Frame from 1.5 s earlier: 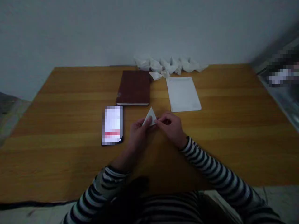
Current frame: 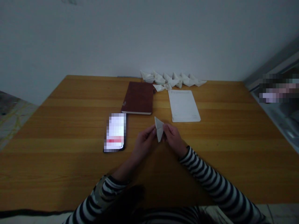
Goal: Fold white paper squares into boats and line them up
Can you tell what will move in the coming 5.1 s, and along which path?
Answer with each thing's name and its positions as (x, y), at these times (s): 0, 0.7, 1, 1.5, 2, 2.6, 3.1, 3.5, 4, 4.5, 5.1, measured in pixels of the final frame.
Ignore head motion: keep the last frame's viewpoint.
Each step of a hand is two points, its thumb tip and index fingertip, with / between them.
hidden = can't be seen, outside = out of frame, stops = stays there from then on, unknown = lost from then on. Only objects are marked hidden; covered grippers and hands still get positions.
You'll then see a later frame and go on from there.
white paper boat: (159, 129) (158, 131) (161, 130) (152, 130) (158, 131) (154, 135) (157, 137) (161, 130) (159, 130) stops
left hand: (158, 131)/(161, 124) (155, 135)/(158, 125) (160, 134)/(161, 125) (153, 126)/(147, 118) (155, 131)/(156, 130) (154, 131)/(152, 136) (154, 129)/(155, 132) (157, 131)/(158, 130) (157, 134)/(160, 129) (148, 126)/(149, 127) (159, 136)/(161, 132)
right hand: (163, 124)/(162, 133) (160, 133)/(156, 120) (167, 128)/(163, 128) (156, 131)/(155, 122) (154, 135)/(155, 134) (153, 136)/(155, 142) (154, 136)/(156, 144) (158, 132)/(158, 133) (159, 134)/(154, 125) (164, 125)/(159, 124) (166, 125)/(163, 125)

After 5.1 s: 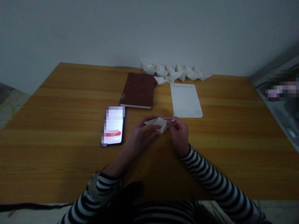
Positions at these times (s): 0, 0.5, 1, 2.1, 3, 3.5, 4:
white paper boat: (160, 124) (160, 124) (157, 119) (159, 126) (158, 125) (150, 118) (149, 125)
left hand: (159, 132)/(162, 128) (156, 127)/(155, 126) (157, 126)/(154, 127) (158, 127)/(153, 123) (156, 123)/(145, 111) (140, 111)/(150, 114) (153, 124)/(152, 126)
right hand: (167, 120)/(164, 120) (168, 121)/(165, 120) (165, 123)/(165, 110) (164, 122)/(166, 119) (164, 123)/(168, 109) (161, 128)/(154, 120) (155, 129)/(151, 125)

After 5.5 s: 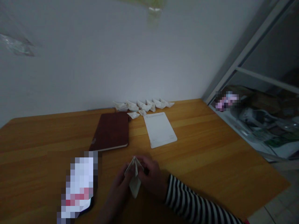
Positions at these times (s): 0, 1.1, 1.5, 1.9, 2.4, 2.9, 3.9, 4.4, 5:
white paper boat: (135, 176) (123, 173) (118, 173) (111, 173) (112, 174) (109, 173) (116, 169) (129, 159) (132, 159)
white paper boat: (169, 105) (168, 123) (135, 173) (137, 169) (135, 166) (138, 177) (145, 167) (138, 172) (148, 166)
left hand: (136, 165)/(137, 164) (124, 162)/(126, 167) unknown
right hand: (134, 170)/(131, 160) (170, 123)/(171, 126) (143, 177)/(145, 176) (145, 176)/(145, 175) (147, 172)/(146, 171) (155, 173)/(146, 173) (159, 161)/(149, 165) (137, 179)/(132, 177) (143, 167)/(141, 164)

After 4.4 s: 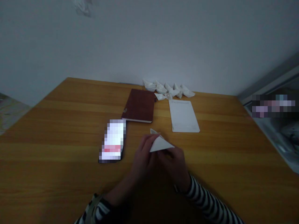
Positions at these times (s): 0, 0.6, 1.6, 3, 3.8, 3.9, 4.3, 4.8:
white paper boat: (154, 133) (156, 134) (156, 134) (156, 134) (165, 139) (165, 140) (159, 137) (144, 130)
white paper boat: (161, 145) (171, 144) (164, 143) (168, 138) (167, 129) (165, 129) (160, 132) hidden
left hand: (156, 147)/(159, 135) (159, 148)/(162, 146) (157, 144)/(159, 144) (159, 144)/(161, 141) (163, 145)/(160, 134) (164, 145)/(160, 135) (162, 142)/(152, 122) (140, 128)/(146, 130)
right hand: (160, 150)/(156, 147) (165, 142)/(163, 140) (165, 146)/(158, 142) (169, 141)/(174, 138) (166, 127)/(163, 125) (164, 128)/(161, 126) (161, 132)/(157, 130) (144, 137)/(142, 136)

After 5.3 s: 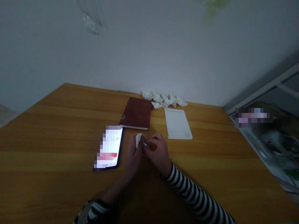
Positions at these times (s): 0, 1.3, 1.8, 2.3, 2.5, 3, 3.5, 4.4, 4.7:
white paper boat: (140, 140) (153, 154) (158, 147) (153, 138) (154, 138) (154, 143) (192, 102) (184, 102) (184, 102)
left hand: (143, 137)/(142, 139) (157, 159)/(157, 146) (151, 147)/(152, 152) (147, 142)/(146, 134) (147, 142)/(144, 128) (146, 145)/(146, 143) (143, 139)/(140, 129) (143, 139)/(141, 132) (145, 140)/(143, 134)
right hand: (143, 146)/(143, 147) (151, 155)/(154, 154) (158, 144)/(160, 148) (159, 145)/(160, 134) (159, 144)/(159, 144) (157, 146)/(157, 149) (194, 109)/(192, 110) (184, 114)/(184, 108) (168, 140)/(167, 130)

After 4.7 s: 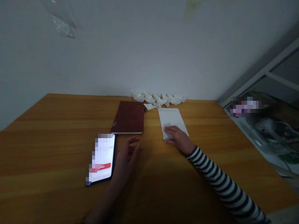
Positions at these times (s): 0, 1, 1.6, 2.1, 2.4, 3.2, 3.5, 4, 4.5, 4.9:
white paper sheet: (172, 121) (172, 121) (172, 121) (172, 121) (172, 121) (172, 121) (172, 121) (172, 123) (174, 122) (146, 154)
left hand: (139, 146)/(137, 139) (151, 157)/(153, 159) (151, 157)/(152, 160) (151, 157)/(152, 160) (151, 157)/(152, 160) (152, 158)/(153, 159) (152, 158)/(153, 160) (152, 159)/(153, 160) (150, 155)/(145, 140) (147, 158)/(150, 148)
right hand: (164, 142)/(162, 131) (163, 135)/(160, 131) (166, 138)/(166, 131) (167, 137)/(166, 133) (166, 138)/(166, 134) (167, 136)/(166, 136) (166, 138)/(166, 136) (168, 137)/(167, 137) (181, 139)/(179, 138) (161, 174)/(156, 174)

